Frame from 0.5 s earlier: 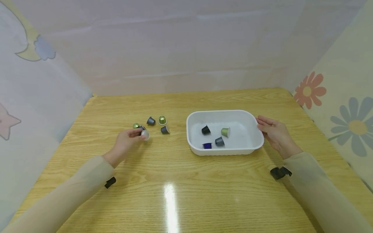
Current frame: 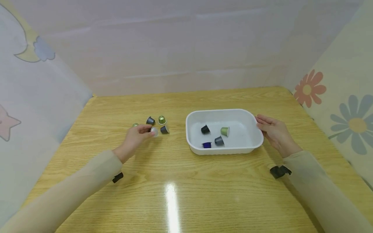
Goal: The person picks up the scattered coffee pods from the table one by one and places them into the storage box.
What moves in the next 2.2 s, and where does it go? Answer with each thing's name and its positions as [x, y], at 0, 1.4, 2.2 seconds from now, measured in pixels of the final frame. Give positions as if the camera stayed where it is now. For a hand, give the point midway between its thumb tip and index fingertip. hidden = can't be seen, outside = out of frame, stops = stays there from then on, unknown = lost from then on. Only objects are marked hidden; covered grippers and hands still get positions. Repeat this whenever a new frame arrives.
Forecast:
gray coffee pod: [154, 131] [185, 120] [203, 119]
left hand: [156, 130] [190, 119] [209, 119]

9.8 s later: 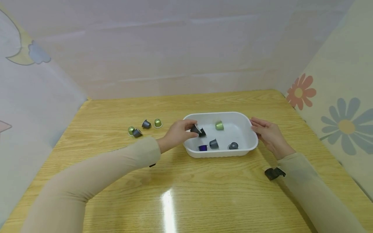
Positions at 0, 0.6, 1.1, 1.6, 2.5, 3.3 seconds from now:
gray coffee pod: [195, 129] [197, 141] stops
left hand: [202, 129] [187, 122] [172, 121] [168, 120] [163, 119] [164, 120]

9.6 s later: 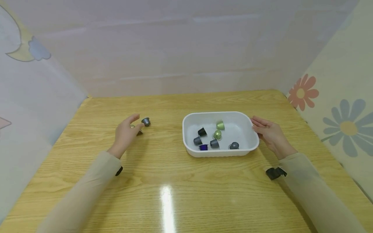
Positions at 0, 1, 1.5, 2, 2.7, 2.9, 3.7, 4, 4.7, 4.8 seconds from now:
green coffee pod: [132, 127] [132, 128] [130, 129] [128, 125] [144, 125] [149, 126] [174, 126] [183, 124] [200, 131] [202, 131]
left hand: [144, 119] [138, 125] [134, 126] [130, 122] [146, 122] [151, 123] [175, 122] [184, 121] [202, 127] [204, 128]

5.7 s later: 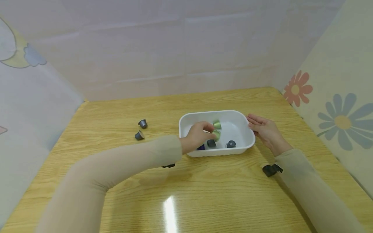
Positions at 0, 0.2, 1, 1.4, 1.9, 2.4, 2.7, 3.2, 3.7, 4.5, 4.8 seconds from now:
green coffee pod: [216, 135] [218, 136] [218, 147] stops
gray coffee pod: [139, 135] [139, 135] [139, 135] [139, 135] [139, 135] [139, 135] [138, 133] [137, 132] [139, 130] [157, 124] [162, 122]
left hand: [220, 133] [222, 134] [197, 126] [176, 121] [154, 122] [146, 126] [144, 128] [145, 130] [149, 130] [168, 122] [173, 119]

